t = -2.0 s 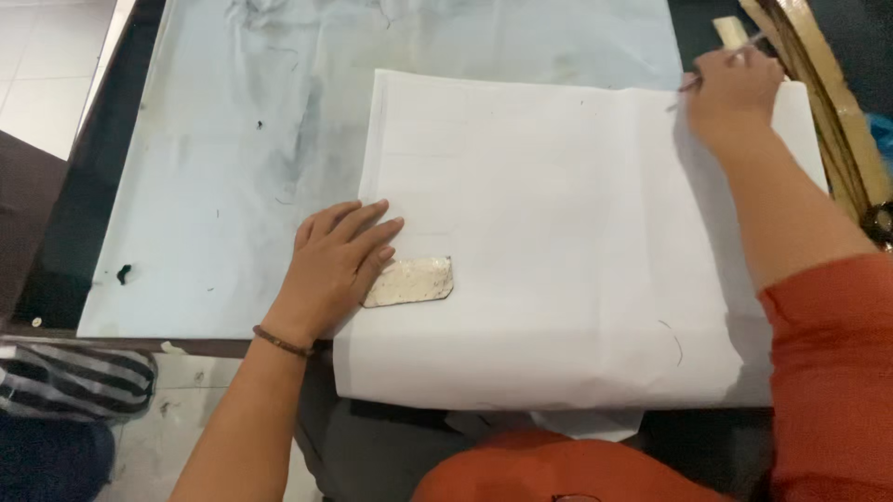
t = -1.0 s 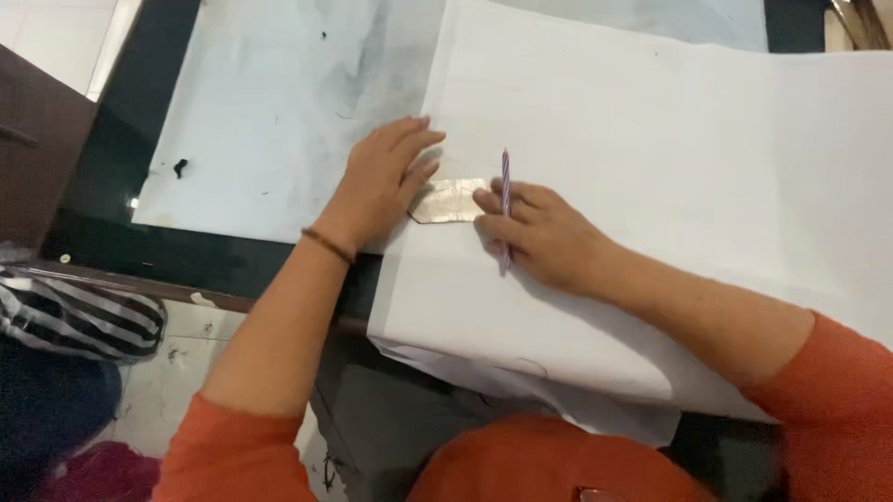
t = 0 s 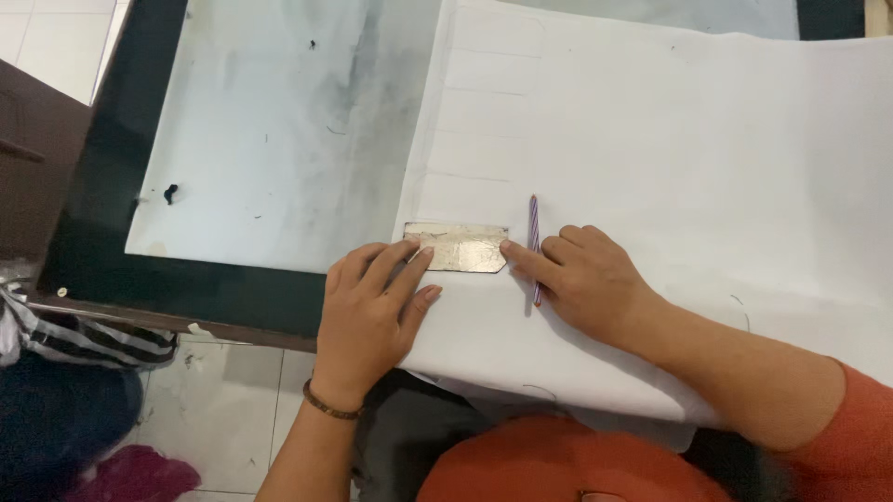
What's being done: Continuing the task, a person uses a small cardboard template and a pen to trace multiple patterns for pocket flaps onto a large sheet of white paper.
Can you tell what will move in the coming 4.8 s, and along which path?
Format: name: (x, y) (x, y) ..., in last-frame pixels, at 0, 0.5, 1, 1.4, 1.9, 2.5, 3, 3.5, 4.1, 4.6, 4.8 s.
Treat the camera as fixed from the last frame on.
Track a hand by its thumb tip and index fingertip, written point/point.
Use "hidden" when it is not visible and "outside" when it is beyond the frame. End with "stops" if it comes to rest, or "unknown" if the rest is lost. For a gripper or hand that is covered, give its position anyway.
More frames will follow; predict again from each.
purple striped pen: (534, 248) (537, 256) (537, 255) (536, 256) (535, 257) (535, 254) (546, 245) (430, 182) (424, 193) (439, 178) (454, 173)
left hand: (438, 288)/(431, 253) (444, 293)/(436, 254) (443, 291)/(435, 252) (441, 290)/(435, 251) (443, 285)/(436, 252) (493, 304)/(483, 248) (502, 306)/(481, 253) stops
right hand: (522, 272)/(507, 247) (528, 282)/(512, 253) (528, 288)/(511, 253) (529, 285)/(512, 254) (524, 290)/(510, 253) (530, 288)/(514, 253) (525, 264)/(510, 231) (411, 191)/(412, 200) (405, 205)/(411, 211) (425, 178)/(429, 186) (432, 180)/(435, 185)

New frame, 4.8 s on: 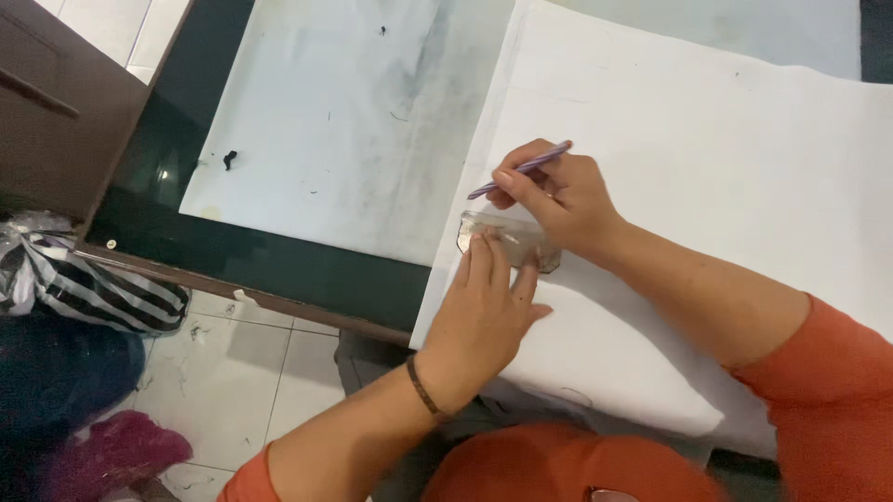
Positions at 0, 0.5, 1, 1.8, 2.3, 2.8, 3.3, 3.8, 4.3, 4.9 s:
small cardboard template: (509, 243) (509, 243) (509, 243) (509, 243) (509, 243) (509, 243) (509, 243) (512, 240) (494, 285) (513, 248)
purple striped pen: (520, 169) (523, 261) (507, 253) (571, 234) (584, 234) (592, 226) (601, 203) (571, 236) (550, 306) (573, 269)
light blue cloth: (382, 95) (382, 95) (382, 95) (382, 95) (382, 95) (382, 95) (382, 95) (382, 95) (382, 95) (423, 53)
left hand: (550, 308)/(529, 255) (473, 247)/(527, 242) (469, 239)/(525, 236) (472, 246)/(524, 254) (471, 240)/(516, 249) (468, 242)/(517, 250) (470, 242)/(518, 249) (476, 244)/(518, 203) (480, 306)/(494, 293) (513, 117)/(516, 76)
right hand: (498, 174)/(499, 179) (496, 259)/(492, 247) (488, 250)/(484, 243) (552, 235)/(551, 244) (568, 237)/(566, 246) (581, 226)/(580, 240) (587, 203)/(586, 219) (540, 254)/(552, 231) (537, 318)/(528, 309) (568, 276)/(554, 271)

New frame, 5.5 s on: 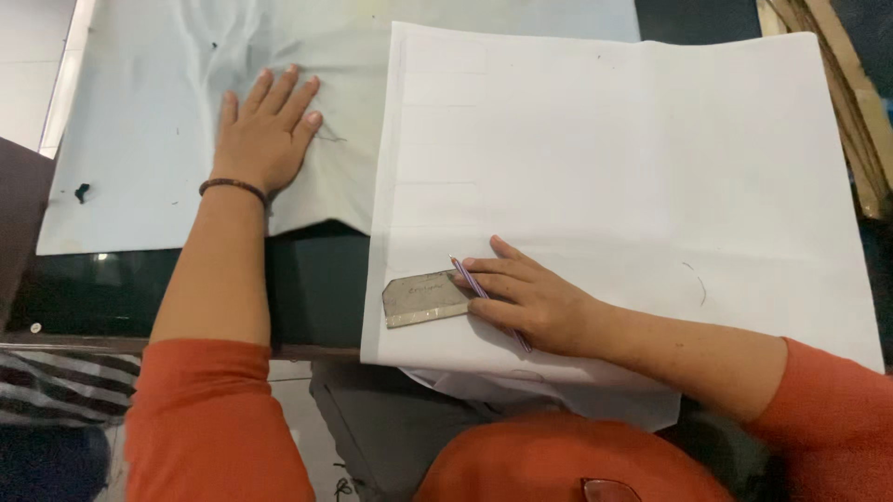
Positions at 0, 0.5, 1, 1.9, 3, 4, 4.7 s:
small cardboard template: (427, 298) (419, 295) (341, 318) (410, 305) (422, 291) stops
purple striped pen: (490, 303) (478, 301) (399, 315) (467, 320) (503, 295) stops
light blue cloth: (251, 98) (150, 364) outside outside stops
right hand: (490, 308)/(472, 308) (479, 305)/(464, 307) (394, 335)/(390, 323) (462, 330)/(447, 319) (508, 293)/(477, 289) stops

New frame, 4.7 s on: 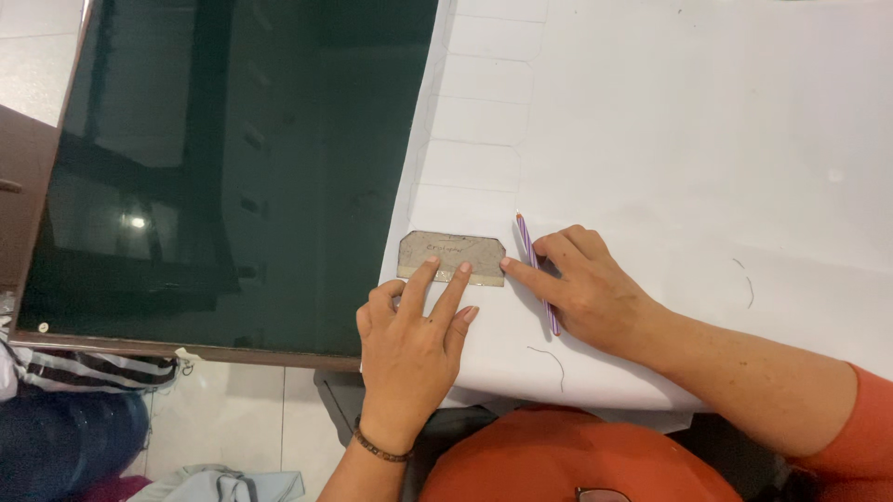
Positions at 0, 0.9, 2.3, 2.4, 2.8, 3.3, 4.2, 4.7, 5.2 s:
purple striped pen: (537, 273) (524, 188) (564, 186) (528, 177) (451, 163) (490, 166) (483, 170) (467, 168) (404, 218)
left hand: (469, 305)/(466, 268) (487, 304)/(465, 273) (482, 303)/(467, 266) (481, 304)/(464, 266) (481, 304)/(462, 265) (480, 305)/(464, 266) (482, 307)/(464, 266) (489, 311)/(463, 267) (492, 317)/(463, 266)
right hand: (546, 270)/(509, 264) (492, 202)/(483, 200) (525, 197)/(516, 189) (489, 197)/(485, 191) (423, 181)/(428, 189) (461, 181)/(468, 190) (456, 186)/(463, 193) (436, 189)/(439, 193) (380, 241)/(389, 249)

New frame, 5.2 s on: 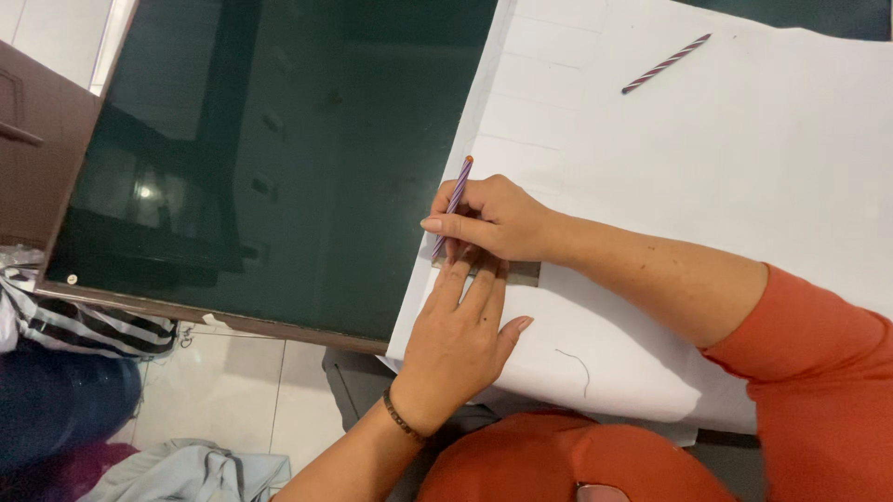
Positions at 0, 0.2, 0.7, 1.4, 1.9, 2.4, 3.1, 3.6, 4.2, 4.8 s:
purple striped pen: (453, 205) (449, 211) (458, 200) (471, 204) (491, 214) (592, 205) hidden hidden outside (491, 276)
left hand: (532, 312)/(508, 258) (531, 313)/(507, 260) (528, 311)/(505, 262) (530, 313)/(506, 261) (530, 313)/(506, 262) (538, 311)/(508, 261) (534, 298)/(521, 257) (508, 296)/(498, 262) (479, 255)/(492, 261) (463, 256)/(487, 263)
right hand: (428, 225)/(434, 235) (426, 230)/(432, 240) (436, 212)/(439, 216) (446, 211)/(449, 212) (472, 218)/(475, 214) (572, 195)/(570, 191) unknown

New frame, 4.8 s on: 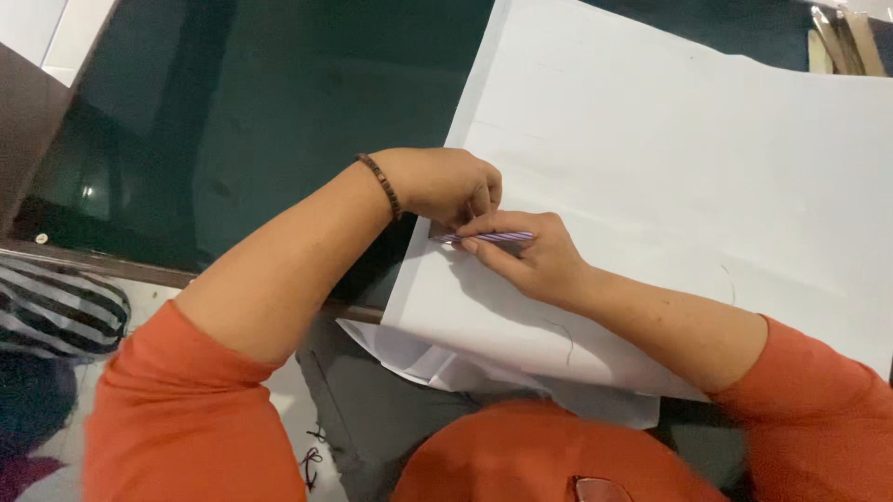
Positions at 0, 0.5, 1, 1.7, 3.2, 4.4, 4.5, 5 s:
small cardboard template: (463, 233) (463, 233) (463, 233) (463, 233) (463, 233) (463, 233) (463, 233) (494, 223)
purple striped pen: (486, 237) (478, 239) (522, 223) (551, 219) (558, 227) (565, 228) (577, 232) (574, 213)
left hand: (453, 229)/(476, 236) (449, 227)/(477, 235) (450, 225)/(488, 235) (450, 226)/(491, 238) (467, 231)/(503, 245) (472, 233)/(508, 244) (471, 232)/(508, 243) (489, 247)/(497, 225)
right hand: (462, 246)/(458, 233) (457, 246)/(451, 235) (503, 233)/(507, 233) (535, 231)/(535, 237) (545, 222)/(545, 224) (549, 224)/(550, 225) (557, 227)/(557, 225) (554, 239)/(550, 200)

